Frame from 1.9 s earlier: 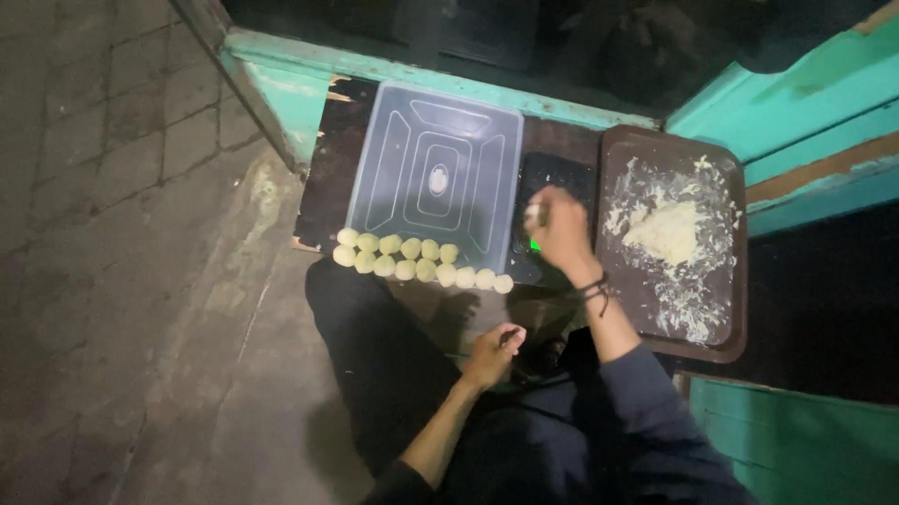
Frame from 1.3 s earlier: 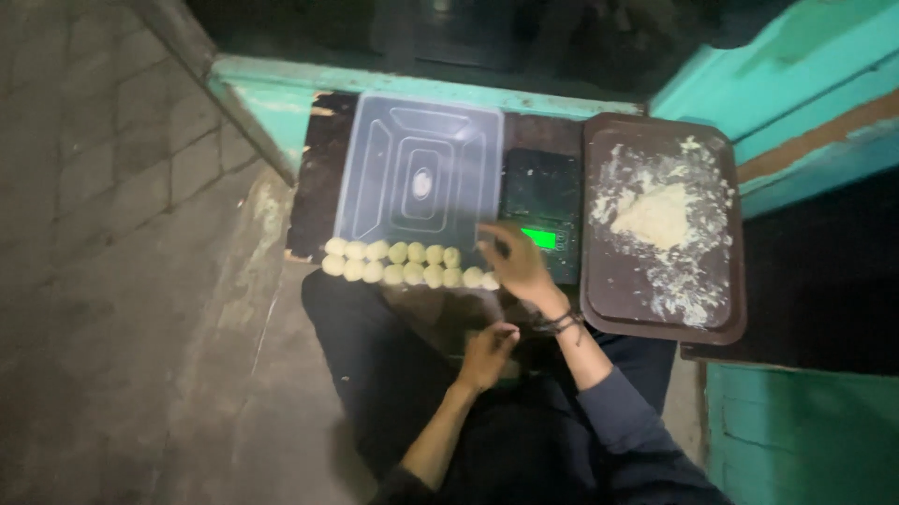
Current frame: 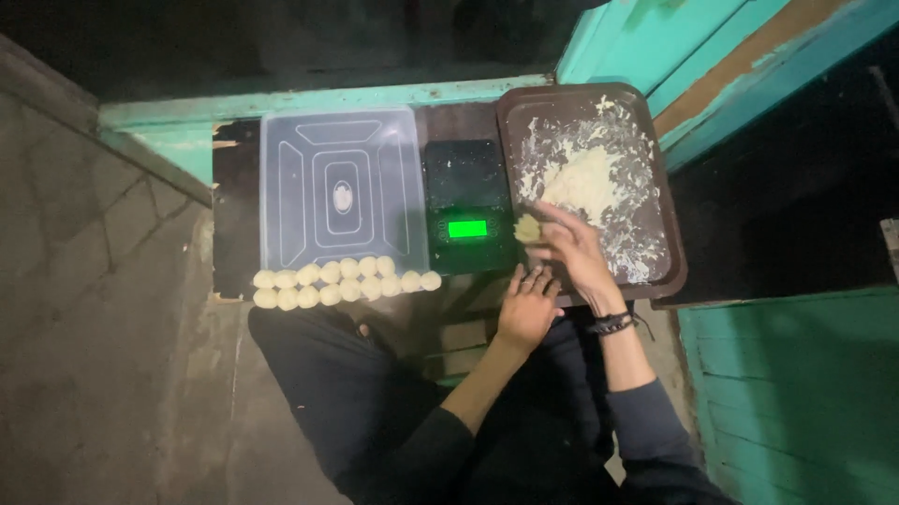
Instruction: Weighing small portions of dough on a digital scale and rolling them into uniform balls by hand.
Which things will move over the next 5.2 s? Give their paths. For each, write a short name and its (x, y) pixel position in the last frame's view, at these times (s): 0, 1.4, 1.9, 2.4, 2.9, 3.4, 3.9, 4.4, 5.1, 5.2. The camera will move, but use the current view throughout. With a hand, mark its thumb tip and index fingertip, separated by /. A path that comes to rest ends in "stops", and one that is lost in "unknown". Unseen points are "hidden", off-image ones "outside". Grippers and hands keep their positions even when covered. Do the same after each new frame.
pale dough portion: (527, 229) (460, 180) stops
left hand: (563, 317)/(556, 287) (550, 332)/(549, 302) (554, 318)/(558, 289) (553, 318)/(557, 290) (556, 319)/(550, 299) (526, 335)/(521, 321) (534, 342)/(538, 317) stops
right hand: (544, 235)/(537, 206) (573, 221)/(579, 194) (576, 223)/(581, 209) (574, 234)/(570, 221) (510, 211)/(493, 183) (460, 174)/(460, 175) (560, 206)/(567, 182) (582, 233)/(584, 221) (518, 208)/(527, 182) (513, 196)/(510, 175)

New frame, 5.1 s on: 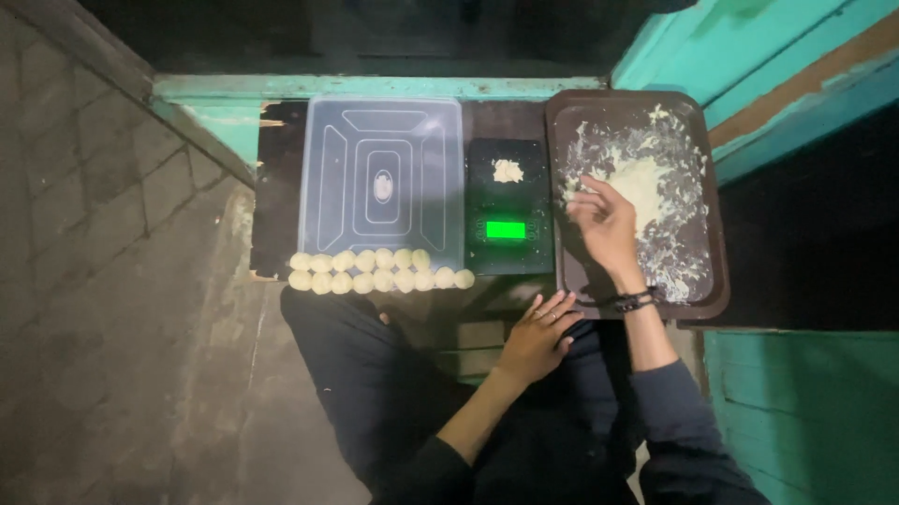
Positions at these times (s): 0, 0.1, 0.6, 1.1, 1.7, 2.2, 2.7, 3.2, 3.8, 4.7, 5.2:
left hand: (569, 339)/(580, 316) (567, 339)/(576, 315) (562, 342)/(556, 330) (561, 340)/(570, 315) (567, 338)/(578, 314) (564, 342)/(572, 315) (565, 340)/(565, 319) (562, 341)/(571, 315) (567, 341)/(580, 314) (564, 341)/(563, 321) (560, 342)/(567, 318)
right hand: (568, 206)/(580, 178) (563, 192)/(563, 170) (516, 169)/(515, 169) (608, 225)/(633, 210) (577, 205)/(583, 197) (518, 191)/(525, 178) (524, 185)/(523, 185) (547, 176)/(541, 173) (624, 204)/(624, 204) (520, 192)/(528, 184) (534, 179)/(526, 183)

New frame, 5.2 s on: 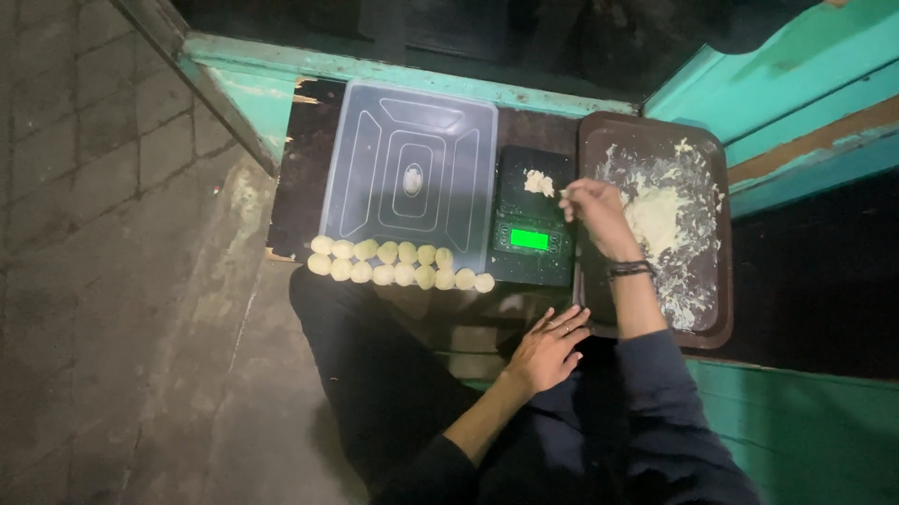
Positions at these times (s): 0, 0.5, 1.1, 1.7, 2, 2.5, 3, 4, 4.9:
pale dough portion: (539, 184) (539, 184) (533, 181) (542, 187) (521, 255) (527, 290) (533, 330) (507, 337) (539, 188)
left hand: (578, 356)/(587, 334) (582, 356)/(595, 331) (585, 354)/(591, 332) (587, 345)/(584, 332) (523, 247)/(525, 232) (491, 265)/(537, 237) (480, 275)/(538, 262) (458, 297)/(501, 255) (494, 328)/(504, 324)
right hand: (572, 193)/(563, 195) (650, 224)/(652, 224) (556, 194)/(536, 166) (543, 197)/(546, 175) (537, 257)/(532, 247) (521, 338)/(533, 276) (539, 351)/(556, 296) (489, 384)/(464, 320) (574, 162)/(573, 152)

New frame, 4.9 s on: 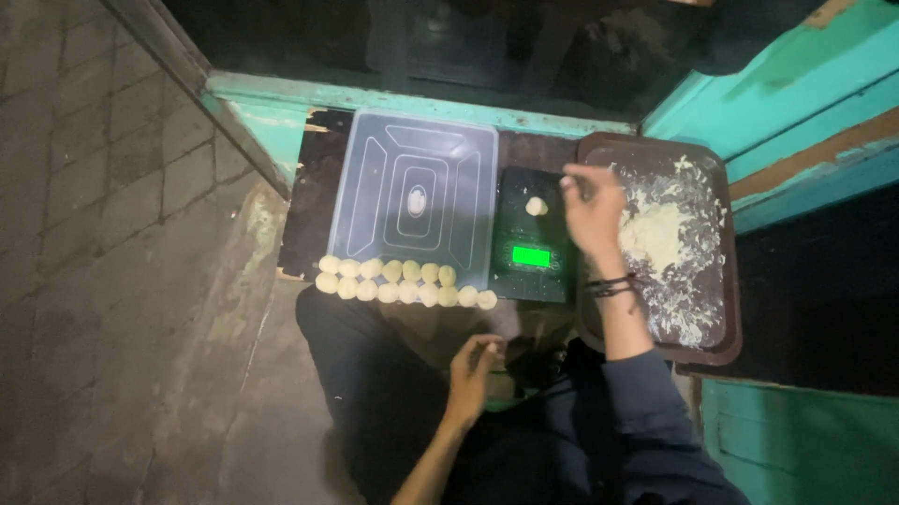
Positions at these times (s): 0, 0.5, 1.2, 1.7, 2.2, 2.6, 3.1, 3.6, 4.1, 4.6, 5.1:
pale dough portion: (535, 206) (535, 206) (529, 211) (458, 276) stops
left hand: (495, 345)/(504, 341) (490, 342)/(499, 340) (484, 343)/(492, 339) (486, 344)/(492, 340) (589, 375)/(591, 354) (609, 357)/(616, 326) (610, 352)/(613, 323) (616, 357)/(612, 330) (507, 313)/(499, 307) (477, 309)/(480, 308) (508, 320)/(492, 316)
right hand: (567, 182)/(564, 173) (593, 178)/(592, 172) (529, 220)/(524, 212) (465, 282)/(459, 276) (634, 256)/(662, 230) (639, 258)/(651, 242) (638, 267)/(640, 257) (639, 260)/(657, 233) (637, 259)/(653, 241) stops

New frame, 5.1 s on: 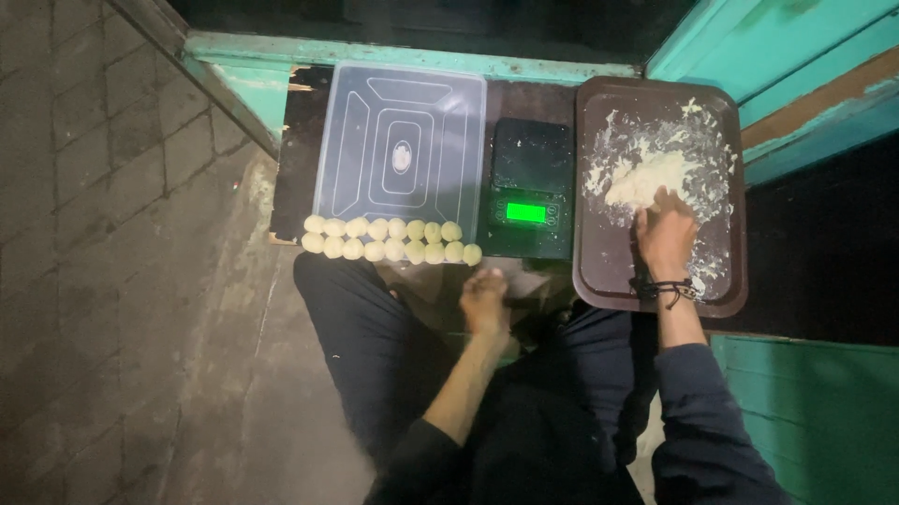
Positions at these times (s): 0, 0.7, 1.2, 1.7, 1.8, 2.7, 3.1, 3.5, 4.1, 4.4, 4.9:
pale dough portion: hidden hidden hidden hidden hidden hidden (658, 217) (622, 191) (539, 144) stops
left hand: (503, 275)/(487, 271) (571, 316)/(563, 279) (295, 257)/(289, 255) (290, 230)/(312, 232) (292, 229)/(313, 232) (613, 324)/(610, 272) (613, 315)/(605, 270) (610, 314)/(602, 269) (601, 294)/(594, 275) (592, 295)/(585, 282) (609, 314)/(604, 266)
right hand: (642, 215)/(659, 195) (642, 211)/(658, 201) (476, 271)/(486, 239) (466, 254)/(468, 245) (463, 254)/(466, 247) (655, 214)/(668, 195) (656, 226)/(656, 215) (651, 196)/(646, 159) (544, 151)/(535, 150) (541, 148)/(537, 144) (650, 204)/(680, 209)

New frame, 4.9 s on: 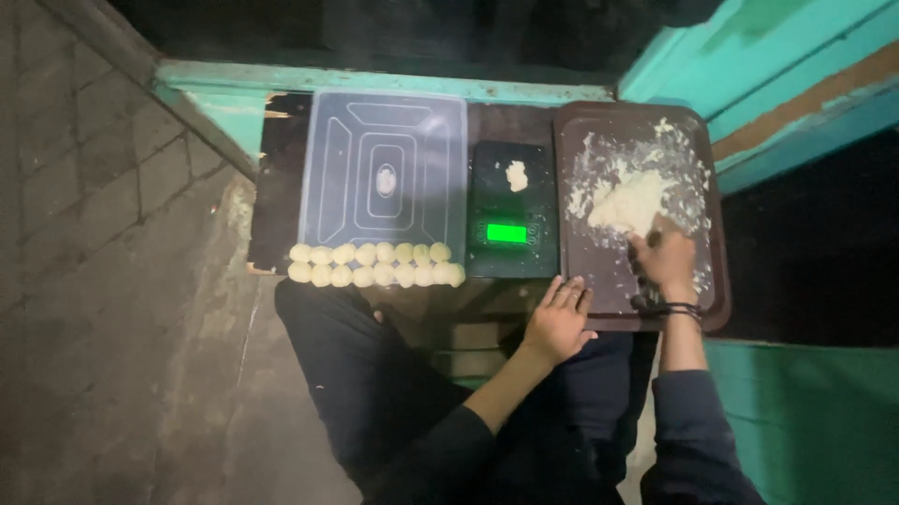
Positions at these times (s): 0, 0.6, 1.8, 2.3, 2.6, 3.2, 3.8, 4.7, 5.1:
left hand: (596, 339)/(588, 292) (592, 343)/(590, 295) (577, 335)/(567, 321) (590, 342)/(581, 303) (592, 341)/(586, 296) (592, 340)/(587, 296) (525, 205)/(523, 188) (521, 186)/(517, 169) (519, 315)/(511, 311)
right hand: (628, 229)/(656, 232) (623, 241)/(628, 232) (529, 185)/(523, 182) (548, 155)/(535, 147) (628, 153)/(622, 152) (549, 196)/(549, 175) (528, 188)/(530, 174) (615, 187)/(604, 184) (633, 206)/(645, 192)

